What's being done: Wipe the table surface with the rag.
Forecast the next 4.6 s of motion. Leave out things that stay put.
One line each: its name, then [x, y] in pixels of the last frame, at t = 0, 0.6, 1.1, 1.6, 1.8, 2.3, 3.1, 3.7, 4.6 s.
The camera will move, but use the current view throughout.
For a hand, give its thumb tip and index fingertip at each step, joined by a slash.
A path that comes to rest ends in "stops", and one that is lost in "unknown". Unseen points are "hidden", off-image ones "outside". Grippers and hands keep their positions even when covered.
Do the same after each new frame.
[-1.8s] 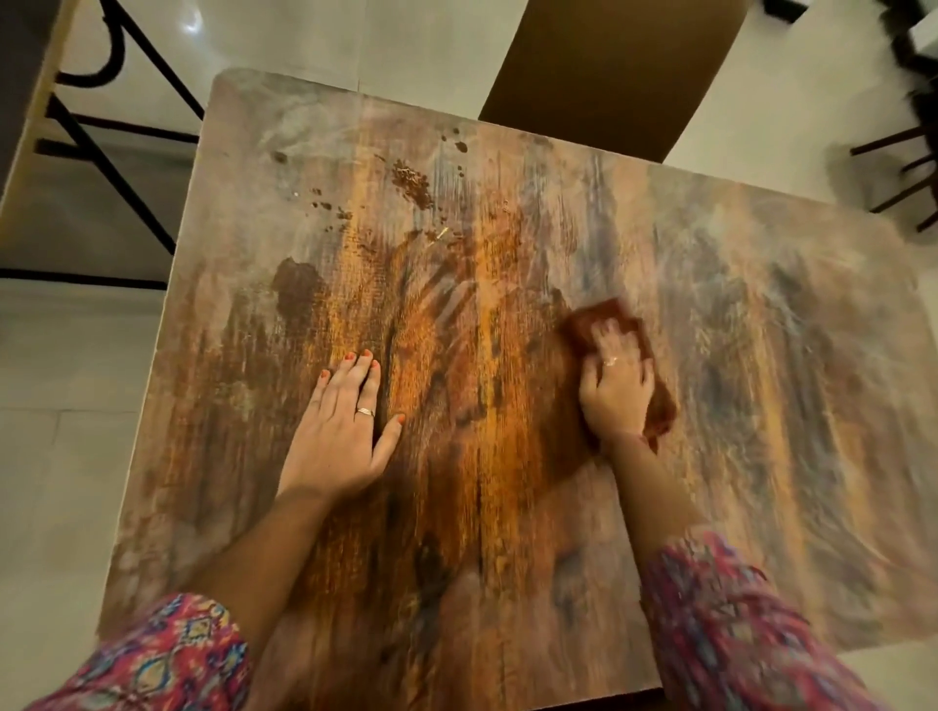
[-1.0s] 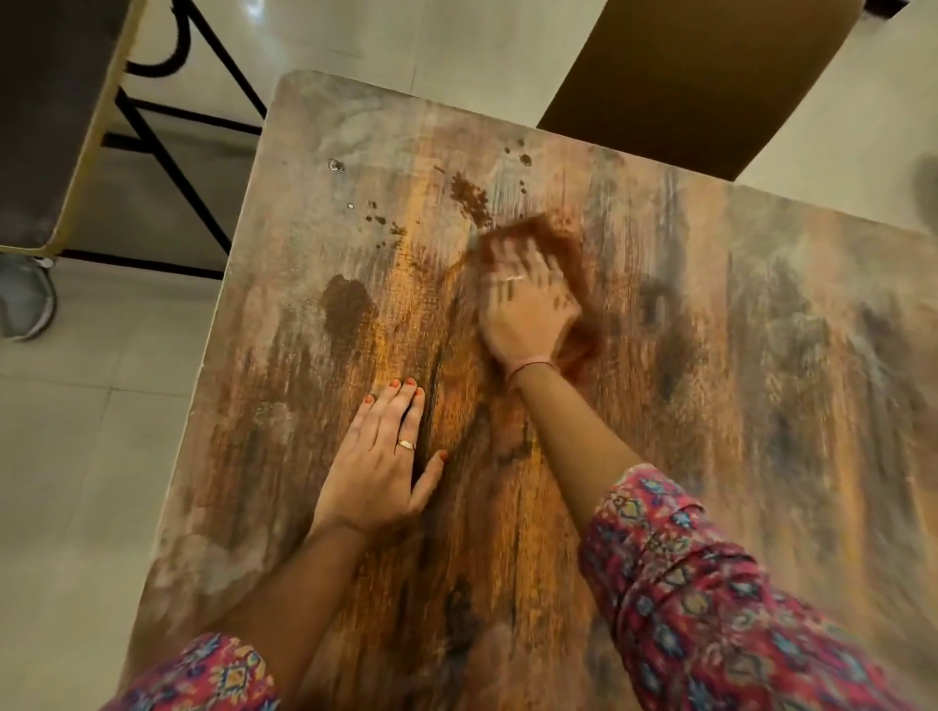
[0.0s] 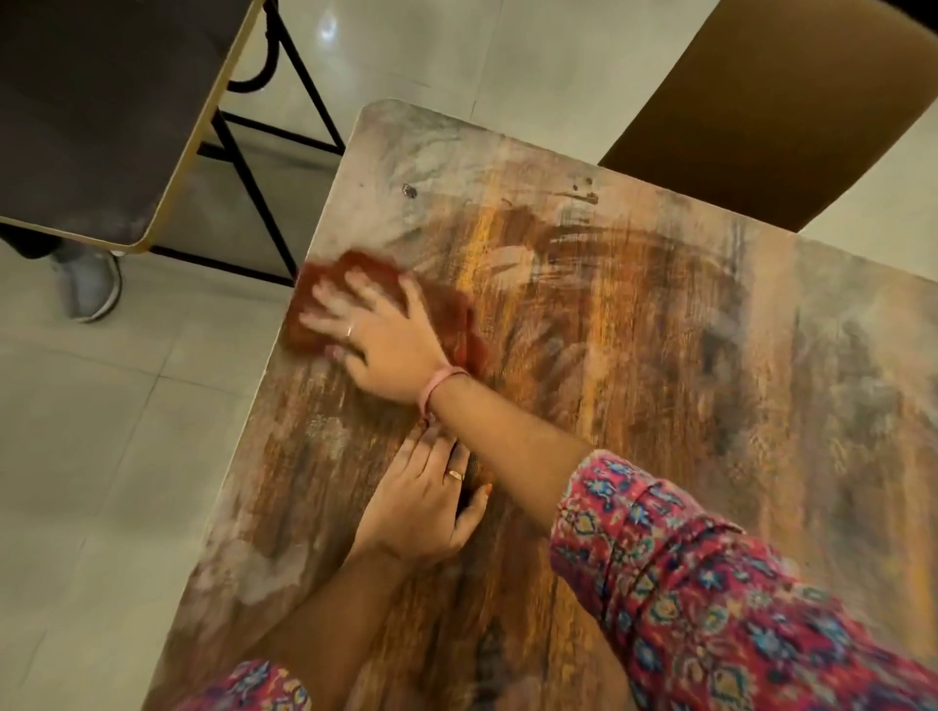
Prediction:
rust-red cloth rag: [381, 318] [404, 131] [422, 238] [408, 361] [524, 226] [607, 363] [602, 367] [507, 349] [558, 264]
left hand: [477, 492]/[449, 457] [482, 480]/[461, 441] [486, 484]/[467, 424] [480, 489]/[461, 437] [485, 485]/[466, 425] stops
right hand: [335, 351]/[305, 319] [358, 128]/[356, 96] [388, 257]/[364, 228] [393, 409]/[350, 387] [489, 239]/[479, 202] [556, 351]/[561, 324] [565, 340]/[573, 311] [465, 379]/[442, 333] [516, 249]/[503, 210]

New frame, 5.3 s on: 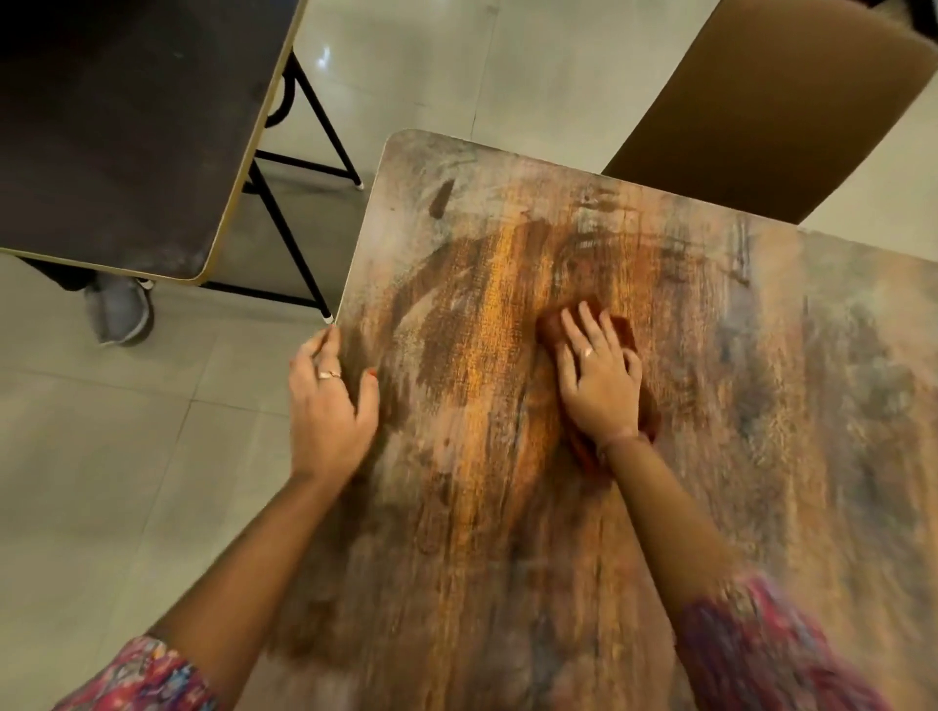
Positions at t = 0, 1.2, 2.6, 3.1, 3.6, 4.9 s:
rust-red cloth rag: [596, 381] [414, 519] [460, 212] [426, 210] [522, 193] [518, 208]
left hand: [369, 371]/[333, 332] [315, 348]/[342, 341] [335, 289]/[346, 330] stops
right hand: [563, 347]/[563, 311] [365, 589]/[326, 559] [407, 211]/[389, 191] [373, 219]/[358, 185] [479, 167]/[480, 138] [479, 164]/[479, 142]

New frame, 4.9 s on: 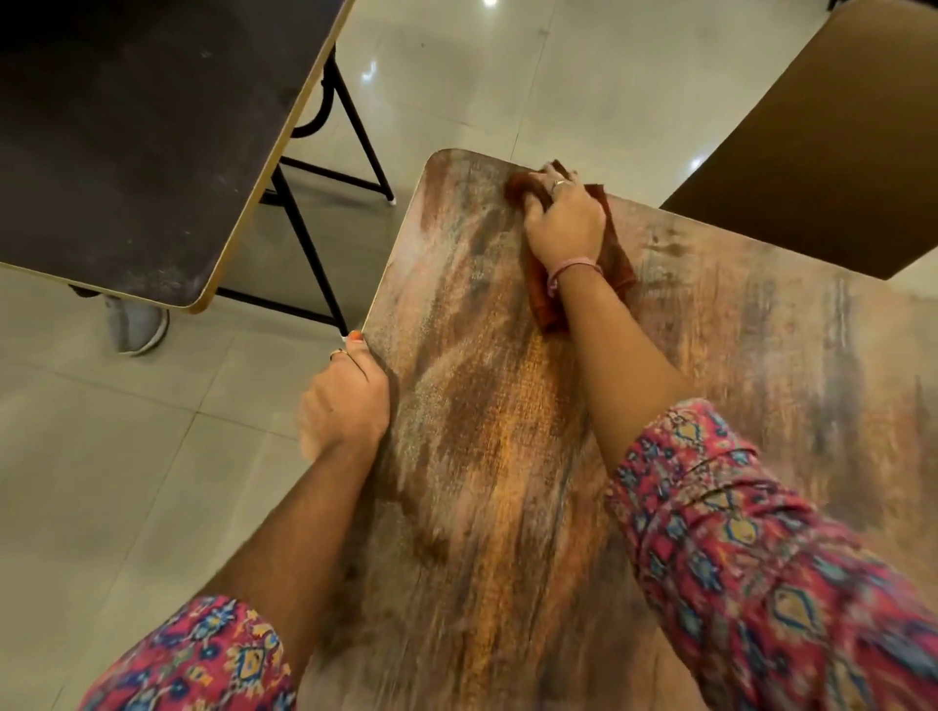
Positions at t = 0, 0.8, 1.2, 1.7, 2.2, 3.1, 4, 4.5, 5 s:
rust-red cloth rag: [572, 246] [449, 299] [527, 246] [565, 302] [642, 275] [507, 311] [721, 287] [456, 434] [435, 463]
left hand: [349, 331]/[352, 367] [350, 335]/[363, 374] [348, 333]/[361, 375] [347, 330]/[349, 366] [350, 331]/[348, 366] [350, 331]/[351, 362] [350, 331]/[347, 359] [332, 374]/[352, 385] [247, 618]/[292, 635]
right hand: [531, 194]/[533, 169] [396, 269]/[388, 237] [485, 199]/[490, 170] [519, 260]/[510, 225] [618, 220]/[616, 202] [445, 306]/[431, 271] [701, 230]/[724, 214] [380, 434]/[378, 377] [367, 443]/[361, 387]

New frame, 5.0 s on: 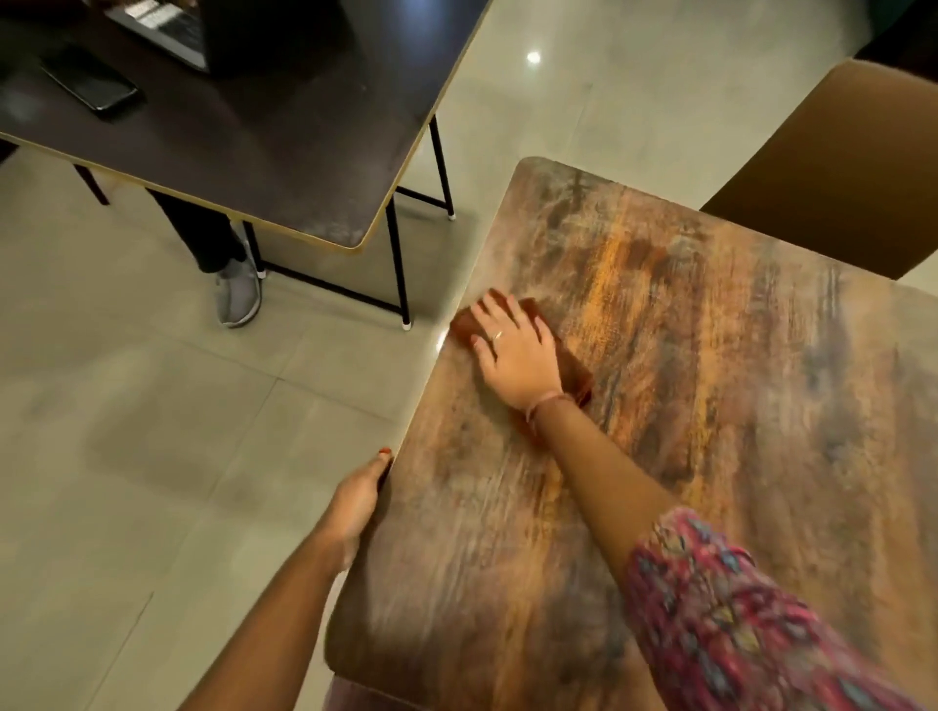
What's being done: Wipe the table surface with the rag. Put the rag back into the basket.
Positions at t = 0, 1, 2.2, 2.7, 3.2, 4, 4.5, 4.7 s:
rust-red cloth rag: [523, 361] [439, 578] outside outside outside outside outside outside
left hand: [390, 451]/[415, 473] [322, 577]/[354, 596] outside outside outside outside outside outside
right hand: [479, 340]/[475, 305] [397, 530]/[434, 485] outside outside outside outside outside outside

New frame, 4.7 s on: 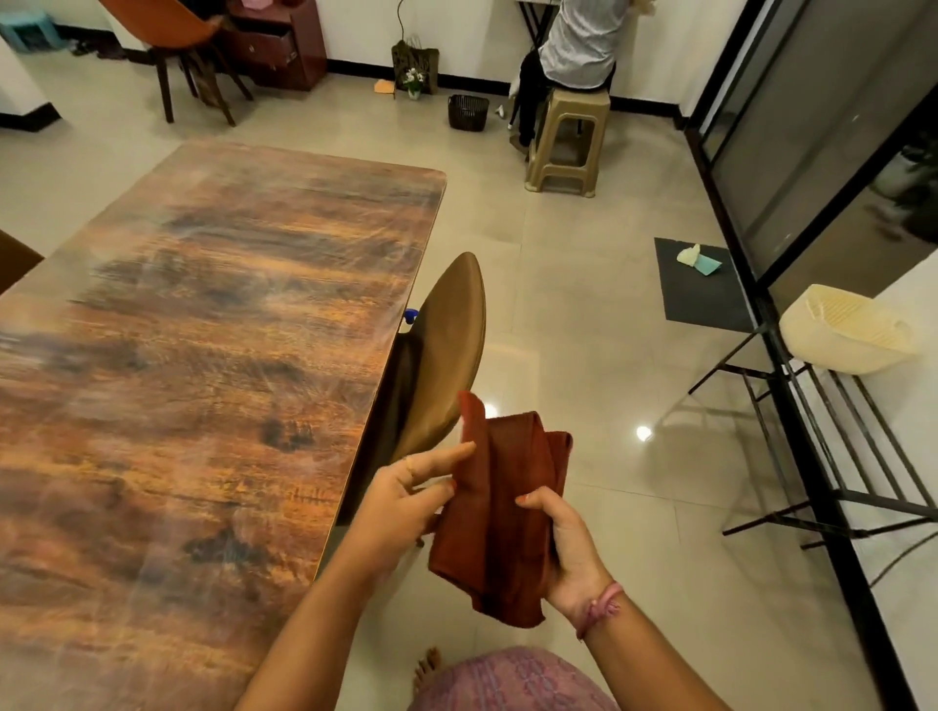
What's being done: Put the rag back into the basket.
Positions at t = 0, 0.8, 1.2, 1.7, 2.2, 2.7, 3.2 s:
rust-red cloth rag: [501, 510] [646, 403] [729, 350] [798, 332] [826, 274] [890, 271] [915, 281]
left hand: [453, 482]/[473, 443] [622, 380]/[631, 385] [732, 338]/[719, 333] [801, 298]/[808, 283] [819, 244]/[820, 230] [873, 248]/[854, 243] [892, 274]/[891, 268]
right hand: [503, 507]/[485, 491] [702, 412]/[719, 384] [791, 361]/[799, 335] [856, 344]/[850, 343] [881, 307]/[880, 302] outside outside

